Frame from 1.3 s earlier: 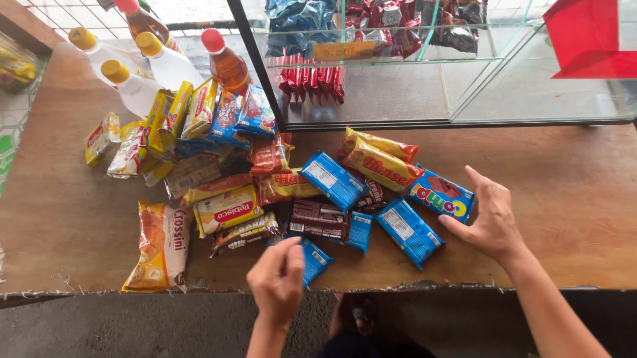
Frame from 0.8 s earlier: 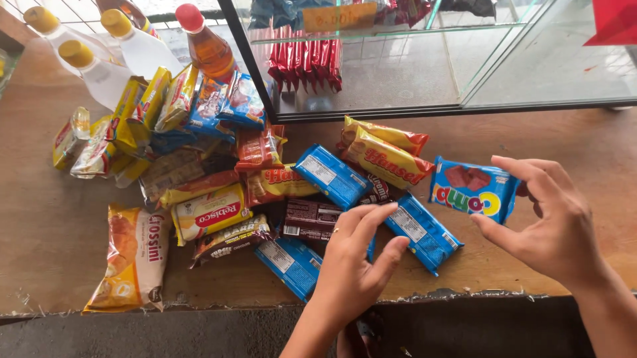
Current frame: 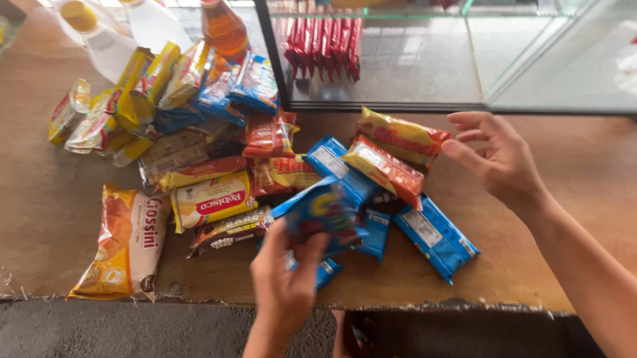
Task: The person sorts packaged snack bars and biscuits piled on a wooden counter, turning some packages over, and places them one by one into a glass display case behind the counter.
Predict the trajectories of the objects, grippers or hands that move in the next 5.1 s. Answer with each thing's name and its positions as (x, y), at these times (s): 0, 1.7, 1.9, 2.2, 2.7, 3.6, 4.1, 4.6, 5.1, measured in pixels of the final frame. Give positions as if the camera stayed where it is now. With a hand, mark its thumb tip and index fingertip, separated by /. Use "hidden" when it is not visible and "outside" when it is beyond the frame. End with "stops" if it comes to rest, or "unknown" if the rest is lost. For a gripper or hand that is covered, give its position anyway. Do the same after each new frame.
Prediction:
blue Combo snack pack: (318, 214) (236, 246) (244, 242) (246, 233) (249, 232) (249, 229) (247, 228) (255, 219) (255, 224)
yellow-orange Hansel biscuit pack: (384, 171) (384, 171) (384, 171) (384, 171) (406, 148) hidden hidden hidden hidden
yellow-orange Hansel biscuit pack: (270, 135) (270, 135) (270, 135) (270, 135) (270, 135) (270, 135) (270, 135) (270, 135) (274, 120)
left hand: (320, 235)/(308, 223) (215, 251)/(201, 238) (219, 245)/(204, 233) (222, 233)/(209, 221) (224, 233)/(215, 221) (224, 229)/(211, 218) (222, 227)/(208, 218) (231, 219)/(222, 207) (230, 225)/(223, 214)
right hand: (448, 147)/(451, 121) (451, 3)/(455, 2) unknown

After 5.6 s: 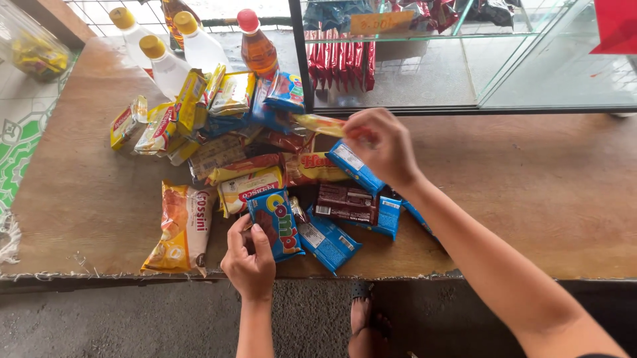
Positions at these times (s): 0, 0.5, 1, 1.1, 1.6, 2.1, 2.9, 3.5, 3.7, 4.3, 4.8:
yellow-orange Hansel biscuit pack: (326, 126) (386, 153) (428, 45) (422, 40) hidden hidden hidden hidden hidden hidden hidden
yellow-orange Hansel biscuit pack: (291, 141) (291, 141) (291, 141) (291, 141) (291, 141) (291, 141) (291, 141) (285, 140) (284, 142) (298, 141) (339, 142)
right hand: (347, 138)/(349, 131) (410, 166)/(414, 145) (447, 42)/(455, 35) (443, 31)/(450, 30) (434, 24)/(432, 27) (420, 30)/(425, 21) (320, 125)/(318, 119) (305, 158)/(286, 135) (300, 157)/(277, 136) (312, 147)/(300, 138) (360, 161)/(358, 128)

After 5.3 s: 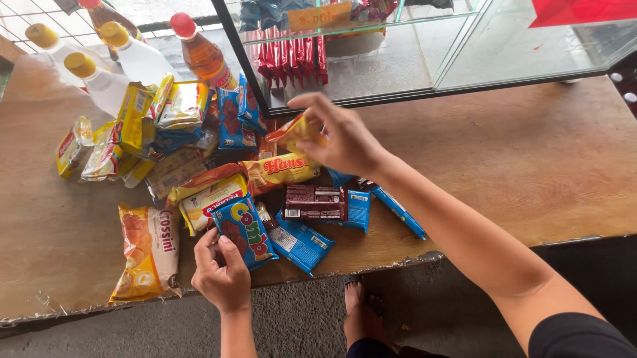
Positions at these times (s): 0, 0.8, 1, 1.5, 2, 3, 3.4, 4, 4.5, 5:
yellow-orange Hansel biscuit pack: (297, 130) (378, 38) (362, 34) (340, 31) (352, 31) (352, 31) hidden hidden hidden hidden
yellow-orange Hansel biscuit pack: (282, 171) (282, 171) (282, 171) (282, 171) (282, 171) (333, 102) (357, 37) (343, 39) (352, 40) (352, 40)
right hand: (300, 144)/(293, 107) (398, 41)/(400, 22) (381, 29)/(386, 15) (353, 32)/(361, 14) (329, 68)/(327, 56) (339, 122)/(342, 106) (368, 43)/(370, 18) (343, 48)/(343, 22) (301, 92)/(299, 81) (215, 178)/(211, 160)

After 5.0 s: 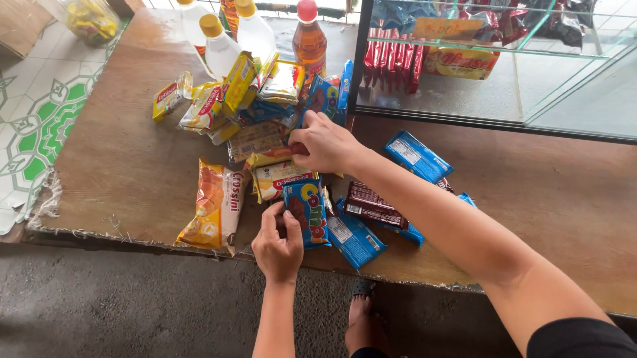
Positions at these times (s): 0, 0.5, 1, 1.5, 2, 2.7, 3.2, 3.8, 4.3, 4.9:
blue Combo snack pack: (306, 212) (305, 214) (303, 213) (305, 213) (304, 214) (365, 181) (361, 176) stops
yellow-orange Hansel biscuit pack: (274, 156) (368, 149) (399, 146) (464, 93) (447, 69) (457, 71) stops
yellow-orange Hansel biscuit pack: hidden hidden hidden hidden hidden hidden hidden hidden (277, 137) (442, 114)
left hand: (287, 213)/(282, 204) (285, 215)/(280, 205) (284, 215)/(280, 205) (287, 213)/(281, 203) (295, 213)/(282, 204) (358, 169)/(347, 150) (278, 141)/(269, 129) (283, 134)/(274, 120) (279, 146)/(255, 135) (412, 107)/(411, 100)
right hand: (296, 160)/(295, 142) (389, 142)/(389, 126) (409, 156)/(405, 123) (472, 106)/(473, 79) (463, 74)/(460, 48) (413, 182)/(416, 173) (404, 226)/(406, 218) (407, 229)/(408, 224) (417, 228)/(418, 222) (450, 140)/(465, 108)

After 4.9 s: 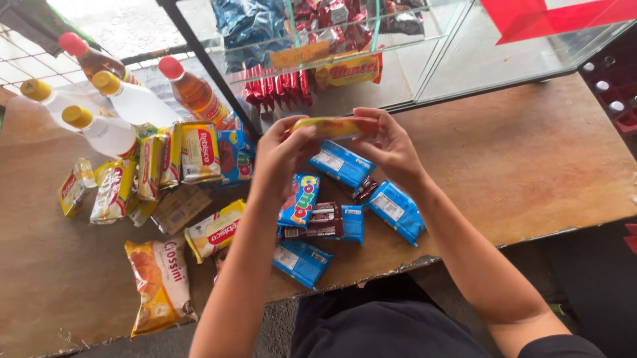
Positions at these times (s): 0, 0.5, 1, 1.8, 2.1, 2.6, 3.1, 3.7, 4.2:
yellow-orange Hansel biscuit pack: (335, 127) (354, 80) (343, 76) (335, 79) (327, 85) (338, 82) stops
yellow-orange Hansel biscuit pack: (263, 176) (263, 176) (263, 176) (263, 176) (263, 176) (263, 176) (265, 161) (273, 191) (364, 235)
left hand: (307, 128)/(307, 118) (337, 93)/(317, 79) (344, 106)/(326, 78) (345, 114)/(325, 85) (319, 144)/(306, 126) (281, 191)/(262, 185) (278, 182)/(256, 171) (273, 207)/(260, 189) (327, 231)/(328, 211)
right hand: (354, 145)/(357, 111) (367, 90)/(375, 73) (357, 91)/(370, 62) (352, 86)/(368, 51) (338, 95)/(362, 43) (339, 102)/(373, 50) (380, 168)/(402, 136) (400, 212)/(423, 185) (376, 258)/(399, 193)

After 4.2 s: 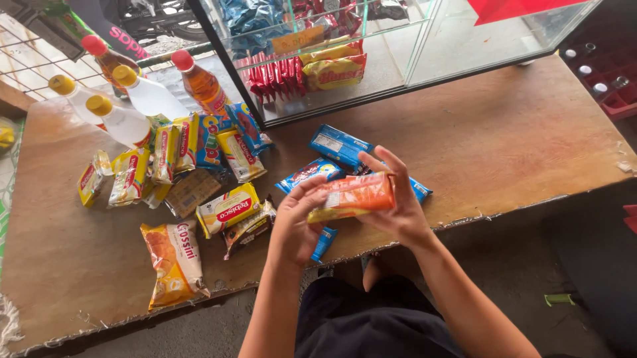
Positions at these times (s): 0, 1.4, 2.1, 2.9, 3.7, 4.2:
yellow-orange Hansel biscuit pack: (352, 197) (380, 12) hidden hidden hidden hidden
yellow Rebisco cracker pack: (128, 177) (128, 177) (128, 177) (128, 177) (93, 172) (71, 198)
left hand: (318, 192)/(319, 176) (382, 45)/(383, 23) (373, 21)/(370, 23) (258, 151)/(251, 140) (95, 202)/(79, 178) (171, 152)/(132, 132)
right hand: (361, 209)/(379, 150) (456, 156)/(461, 144) (457, 159)/(457, 155) (448, 170)/(447, 170) (442, 179)/(440, 178) (440, 179)/(438, 178)

